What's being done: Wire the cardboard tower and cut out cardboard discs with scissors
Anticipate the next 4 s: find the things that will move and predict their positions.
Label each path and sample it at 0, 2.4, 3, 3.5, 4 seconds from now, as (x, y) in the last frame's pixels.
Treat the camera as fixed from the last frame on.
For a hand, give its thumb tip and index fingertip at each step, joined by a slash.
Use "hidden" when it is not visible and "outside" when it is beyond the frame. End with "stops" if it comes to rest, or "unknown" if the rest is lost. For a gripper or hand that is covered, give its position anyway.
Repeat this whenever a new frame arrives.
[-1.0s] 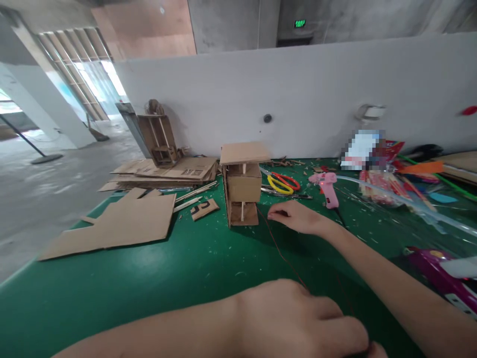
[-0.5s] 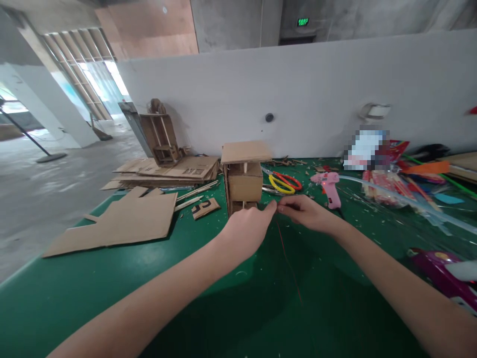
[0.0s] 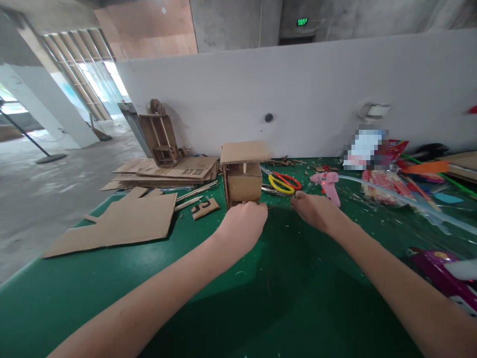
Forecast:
thin red wire: hidden (313, 224) (308, 255) (311, 258) hidden
left hand: (254, 217)/(256, 219) (321, 154)/(318, 160) (295, 218)/(319, 170) (290, 234)/(295, 237) (286, 165)/(282, 176)

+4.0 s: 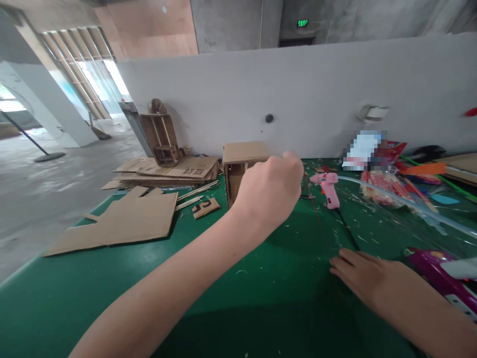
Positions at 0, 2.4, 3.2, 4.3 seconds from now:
cardboard tower: (236, 174) (236, 174) (202, 127) (206, 139)
thin red wire: hidden (289, 255) (289, 255) (294, 232)
left hand: (288, 165)/(283, 177) (234, 189)/(217, 146) (194, 135)/(185, 98) (196, 142)/(188, 112)
right hand: (347, 261)/(339, 274) (343, 217)/(340, 189) (314, 245)/(307, 246) (308, 207)/(307, 218)

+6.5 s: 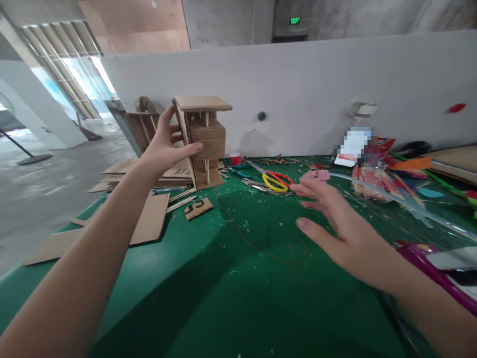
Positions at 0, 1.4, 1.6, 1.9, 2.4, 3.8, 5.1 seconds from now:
cardboard tower: (203, 142) (213, 133) (217, 133) (213, 134) (218, 135) (220, 142) (212, 137)
left hand: (202, 149)/(180, 107) (210, 143)/(191, 100) (212, 144)/(195, 103) (210, 142)/(190, 103) (214, 142)/(196, 106) (217, 147)/(193, 109) (183, 124)/(205, 126)
right hand: (301, 219)/(297, 182) (231, 198)/(235, 187) (235, 195)/(232, 196) (247, 182)/(248, 183) (242, 186)/(242, 190) (197, 266)/(211, 278) (230, 205)/(240, 166)

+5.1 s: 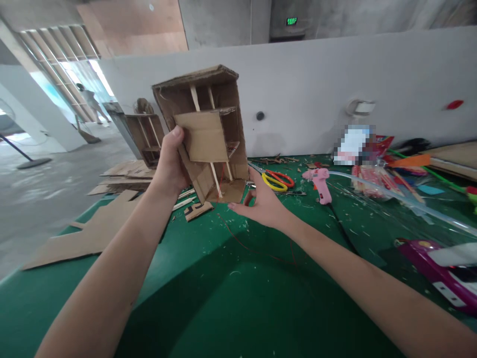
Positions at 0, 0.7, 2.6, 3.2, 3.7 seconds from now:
cardboard tower: (209, 137) (209, 135) hidden (199, 160) (196, 160)
thin red wire: (268, 259) (268, 259) (239, 235) (240, 232) (243, 232)
right hand: (229, 206)/(238, 165) (228, 207)/(250, 163) (230, 203)/(235, 221) (238, 194)/(238, 210) (232, 206)/(233, 220)

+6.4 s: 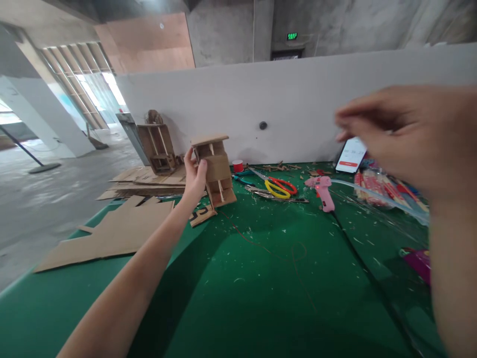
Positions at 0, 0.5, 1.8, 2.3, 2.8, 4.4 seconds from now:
cardboard tower: (215, 171) (223, 172) stops
left hand: (201, 158)/(194, 149) (217, 165)/(208, 153) (275, 240)/(269, 249) unknown
right hand: (331, 134)/(321, 130) (289, 165)/(295, 171) (352, 118)/(338, 89) (293, 166)/(278, 147) (250, 230)/(248, 231) (278, 329)/(236, 292)

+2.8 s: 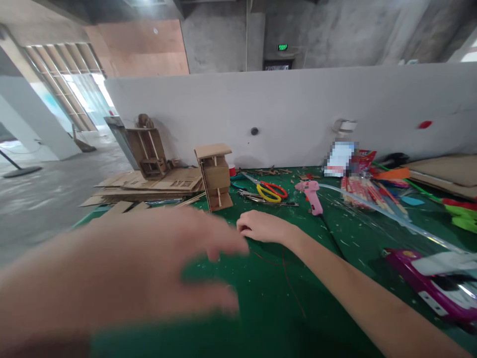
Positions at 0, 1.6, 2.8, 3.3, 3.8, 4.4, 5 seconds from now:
cardboard tower: (215, 178) (215, 178) (212, 171) (207, 171) (211, 166) (215, 168) (219, 175)
silver utility knife: (255, 196) (255, 196) (255, 196) (244, 191) (254, 194) (254, 197) (247, 201)
left hand: (228, 277)/(231, 234) (213, 165)/(199, 119) (206, 164)/(214, 127) (202, 157)/(207, 124) (201, 139)/(181, 112) (201, 142)/(198, 123) (215, 150)/(190, 113)
right hand: (241, 236)/(240, 237) (266, 338)/(225, 301) (255, 205)/(254, 200) (249, 199)/(250, 200) (255, 198)/(258, 205) (258, 189)/(263, 207) (253, 196)/(263, 210)

